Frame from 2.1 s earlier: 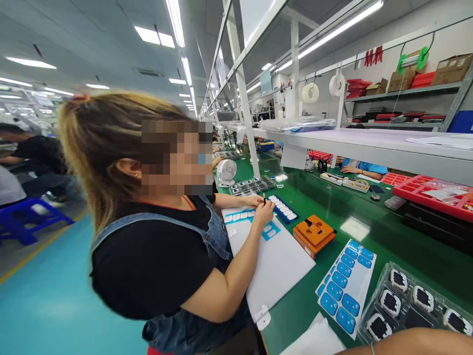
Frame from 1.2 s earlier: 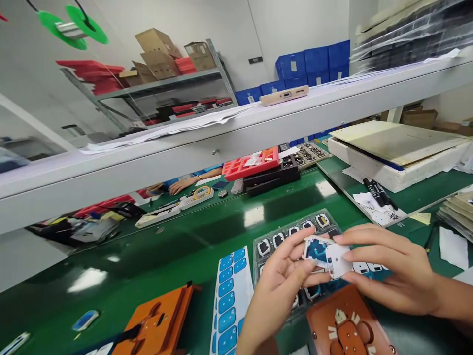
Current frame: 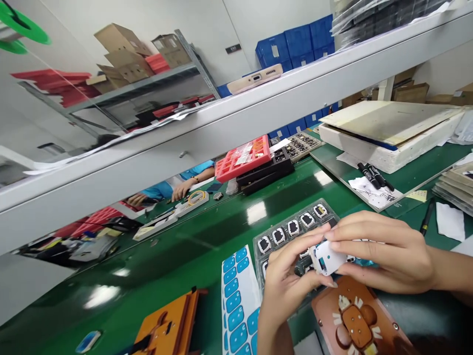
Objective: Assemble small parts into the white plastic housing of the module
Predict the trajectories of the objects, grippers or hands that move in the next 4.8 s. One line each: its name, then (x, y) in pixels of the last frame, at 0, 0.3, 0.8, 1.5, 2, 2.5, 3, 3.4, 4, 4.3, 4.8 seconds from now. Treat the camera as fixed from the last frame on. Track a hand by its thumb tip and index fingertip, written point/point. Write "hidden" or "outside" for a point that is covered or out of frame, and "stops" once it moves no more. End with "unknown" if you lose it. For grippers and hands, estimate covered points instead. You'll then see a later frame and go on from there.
left hand: (338, 287)/(323, 237) (338, 299)/(324, 241) (339, 301)/(324, 242) (339, 305)/(325, 244) (338, 305)/(325, 243) (342, 304)/(326, 242) (341, 305)/(325, 244) (341, 306)/(325, 244) stops
right hand: (345, 260)/(333, 251) (345, 263)/(333, 256) (345, 267)/(333, 258) (347, 267)/(335, 260) (346, 266)/(335, 262) (346, 267)/(334, 262) (348, 268)/(338, 264) (345, 266)/(337, 262) stops

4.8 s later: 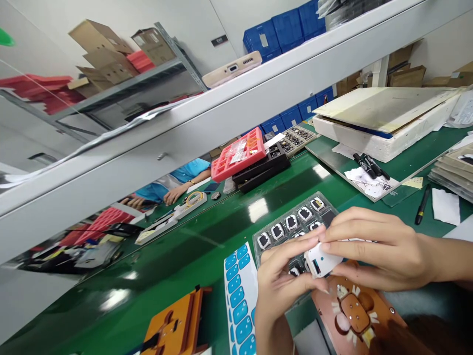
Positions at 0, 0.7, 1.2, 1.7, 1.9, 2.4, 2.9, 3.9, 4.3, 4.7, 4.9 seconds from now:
thin white-faced cover with holes and slot: (325, 258) (324, 258) (324, 258) (324, 259) (324, 259) (324, 258) (325, 259) (321, 261) (319, 265) (319, 268) (321, 269)
left hand: (334, 302)/(317, 240) (334, 299)/(317, 240) (333, 298)/(313, 246) (334, 299)/(314, 245) (332, 299)/(313, 246) (332, 299)/(314, 246) (333, 299)/(315, 246) (329, 307)/(303, 241) (326, 315)/(299, 245) (326, 323)/(301, 254) (327, 325)/(303, 258)
right hand: (339, 262)/(326, 255) (340, 260)/(328, 255) (339, 261)/(327, 259) (338, 261)/(328, 260) (337, 260)/(326, 259) (339, 261)/(327, 257) (339, 264)/(329, 257) (345, 274)/(336, 259) (357, 278)/(342, 255) (363, 283)/(339, 254) (356, 276)/(336, 253)

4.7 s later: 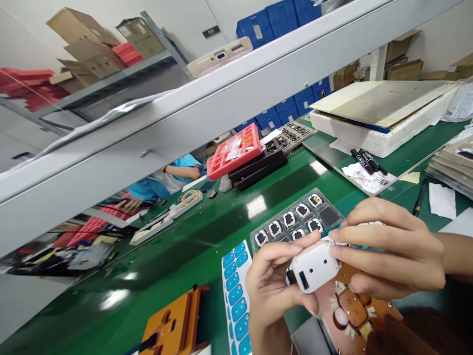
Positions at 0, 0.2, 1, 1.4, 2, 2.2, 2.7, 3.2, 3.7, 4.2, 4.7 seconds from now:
white plastic module housing: (314, 266) (316, 268) (323, 273) (323, 263) (321, 260) (321, 262) (322, 261) (324, 262) (324, 261) (313, 256) (314, 259)
thin white-faced cover with holes and slot: (316, 267) (317, 268) (327, 274) (327, 264) (326, 263) (326, 266) (328, 268) (329, 267) (329, 266) (314, 258) (315, 261)
left hand: (323, 324)/(297, 254) (324, 326)/(299, 257) (326, 336)/(320, 249) (319, 298)/(327, 234) (315, 291)/(329, 228) (317, 289)/(333, 229) (323, 292)/(341, 228) (325, 294)/(345, 230) (325, 292)/(339, 230) (336, 304)/(304, 269) (339, 306)/(306, 273)
right hand: (361, 283)/(336, 252) (354, 276)/(333, 252) (340, 292)/(332, 288) (346, 267)/(329, 259) (351, 258)/(329, 249) (352, 264)/(331, 253) (357, 275)/(337, 262) (357, 278)/(336, 268) (347, 281)/(338, 284) (351, 272)/(339, 270) (342, 276)/(335, 273)

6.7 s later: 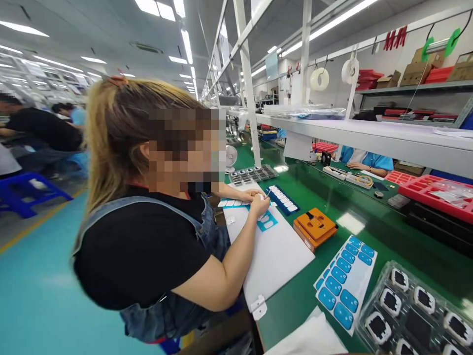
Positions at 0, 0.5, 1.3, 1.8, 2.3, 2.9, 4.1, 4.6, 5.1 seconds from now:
left hand: (244, 174)/(266, 179) (248, 189)/(272, 198) unknown

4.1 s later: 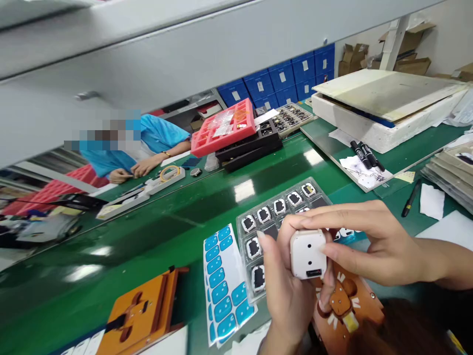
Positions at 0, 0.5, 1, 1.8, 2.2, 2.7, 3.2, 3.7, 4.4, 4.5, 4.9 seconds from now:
white plastic module housing: (307, 254) (316, 255) (319, 251) (324, 255) (325, 263) (323, 259) (322, 244) (325, 270) (333, 278) (327, 278) (333, 275)
thin white-faced cover with holes and slot: (309, 256) (319, 257) (321, 253) (325, 258) (327, 265) (325, 262) (324, 245) (327, 271) (335, 278) (329, 278) (337, 275)
left hand: (268, 231)/(317, 228) (273, 236)/(325, 236) (289, 217)/(334, 226) (289, 221)/(324, 228) (288, 225)/(322, 237) (290, 228)/(322, 239) unknown
right hand: (323, 246)/(297, 226) (318, 244)/(317, 240) (317, 234)/(324, 239) (321, 244)/(320, 245) (322, 251)/(328, 250) (313, 267)/(327, 242) (322, 235)/(330, 224) (327, 276)/(339, 237) (360, 295)/(338, 292) (349, 287)/(335, 288) (341, 291)/(335, 285)

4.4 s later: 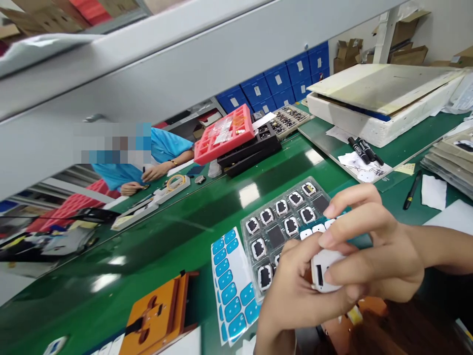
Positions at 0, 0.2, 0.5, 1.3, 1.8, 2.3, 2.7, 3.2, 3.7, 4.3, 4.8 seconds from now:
white plastic module housing: (327, 271) (322, 271) (328, 268) (328, 241) (323, 246) (325, 244) (328, 247) (329, 251) (327, 250) (331, 254) (313, 252)
thin white-faced cover with holes and slot: (330, 271) (324, 271) (332, 268) (333, 249) (329, 252) (332, 250) (336, 252) (341, 260) (334, 261) (342, 270) (339, 284)
left hand: (375, 301)/(352, 266) (372, 302)/(350, 263) (370, 319)/(348, 261) (311, 227)/(317, 196) (312, 242)/(319, 209) (312, 245)/(319, 212) (317, 247)/(321, 215) (321, 252)/(327, 220) (315, 256)/(329, 223) (322, 267)/(355, 238) (286, 254)/(336, 239)
right hand: (348, 283)/(332, 284) (340, 277)/(329, 280) (334, 282)/(329, 277) (325, 235)/(323, 239) (326, 244)/(327, 247) (329, 249)/(329, 248) (331, 245)/(333, 249) (331, 250)/(342, 255) (340, 255)/(343, 267) (354, 271)/(365, 293) (370, 274)/(379, 327)

